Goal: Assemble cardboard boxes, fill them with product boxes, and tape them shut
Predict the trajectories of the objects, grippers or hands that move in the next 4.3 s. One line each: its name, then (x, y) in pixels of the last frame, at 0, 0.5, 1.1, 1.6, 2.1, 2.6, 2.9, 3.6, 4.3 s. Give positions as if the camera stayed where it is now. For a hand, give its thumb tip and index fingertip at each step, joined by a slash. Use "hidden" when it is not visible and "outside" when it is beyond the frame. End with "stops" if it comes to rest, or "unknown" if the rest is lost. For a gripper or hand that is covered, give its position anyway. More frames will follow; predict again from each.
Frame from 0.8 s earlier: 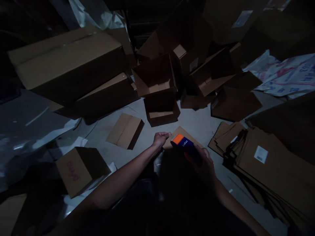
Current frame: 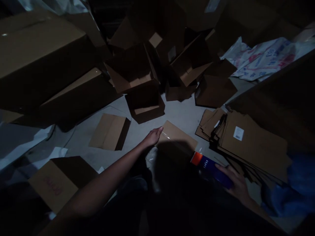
orange and blue tape dispenser: (209, 168) (203, 166) (205, 166) (208, 171) (212, 175) (216, 180) (216, 180) hidden hidden
small cardboard box: (176, 144) (181, 142) (172, 140) (180, 133) (191, 133) (253, 71) stops
small cardboard box: (253, 144) (253, 144) (253, 144) (253, 144) (253, 144) (254, 144) (253, 146) (177, 135) (176, 134)
left hand: (165, 128)/(165, 135) (176, 142)/(177, 131) (192, 162)/(199, 149) (181, 141)/(179, 127) (184, 132)/(178, 113) (174, 138)/(168, 118) (176, 142)/(174, 126) (172, 143)/(177, 136) (157, 128)/(156, 121)
right hand: (220, 176)/(214, 166) (213, 173)/(209, 163) (212, 169)/(207, 165) unknown

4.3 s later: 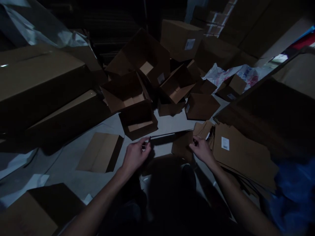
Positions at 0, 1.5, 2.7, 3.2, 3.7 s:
small cardboard box: (170, 149) (162, 157) stops
left hand: (150, 145)/(150, 138) (152, 165)/(162, 153) (154, 154)/(155, 157) (141, 151)/(139, 156) (144, 149)/(146, 150)

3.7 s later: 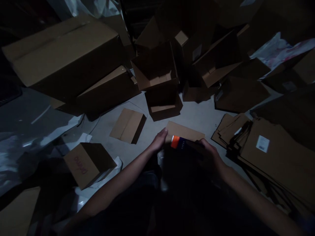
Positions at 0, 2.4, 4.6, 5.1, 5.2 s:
orange and blue tape dispenser: (185, 146) hidden hidden (255, 205) (255, 205)
small cardboard box: (184, 138) (242, 93) (301, 69) stops
small cardboard box: (279, 157) (279, 157) hidden (180, 136) (180, 134)
left hand: (166, 129)/(167, 131) (232, 99)/(218, 56) unknown
right hand: (195, 156)/(186, 142) (297, 154)/(266, 133) (204, 134)/(224, 122) (195, 123)/(198, 111) (194, 123)/(196, 111)

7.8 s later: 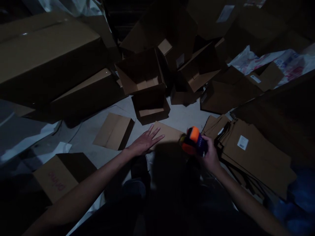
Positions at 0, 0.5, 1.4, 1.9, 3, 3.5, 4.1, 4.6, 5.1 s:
orange and blue tape dispenser: (193, 142) (174, 147) (163, 144) (164, 143) (198, 161) hidden hidden (239, 197) hidden
small cardboard box: (167, 139) (166, 137) (164, 138) (168, 137) (166, 139) (165, 140) (251, 112) (262, 67) (262, 67)
right hand: (192, 150)/(198, 138) (183, 154)/(180, 143) (175, 150)/(168, 136) (180, 153)/(170, 138) (203, 161)/(197, 155) unknown

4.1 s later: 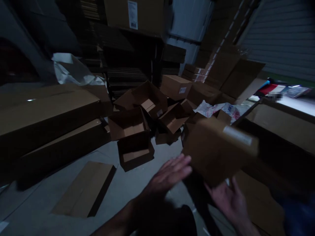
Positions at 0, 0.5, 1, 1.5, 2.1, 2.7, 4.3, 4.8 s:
small cardboard box: (219, 149) (213, 118) stops
small cardboard box: (258, 200) (246, 192) (242, 188) (168, 182) (169, 188) (170, 177) (167, 193) (166, 190)
left hand: (180, 202)/(178, 163) (160, 195)/(163, 184) (163, 201)/(169, 194) (160, 175)/(162, 176) (170, 194)/(172, 181) (153, 171)/(155, 153) (152, 209)/(165, 188) (152, 199)/(166, 186)
right hand: (230, 181)/(210, 165) (217, 201)/(221, 185) (232, 195)/(226, 186) (150, 204)/(149, 203) (184, 159)/(184, 153) (177, 179)/(177, 174) unknown

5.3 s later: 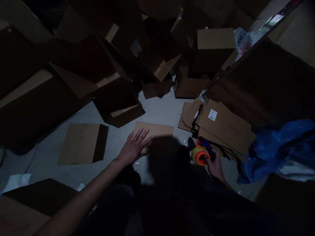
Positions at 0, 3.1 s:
left hand: (144, 151)/(154, 136) (144, 136)/(140, 126)

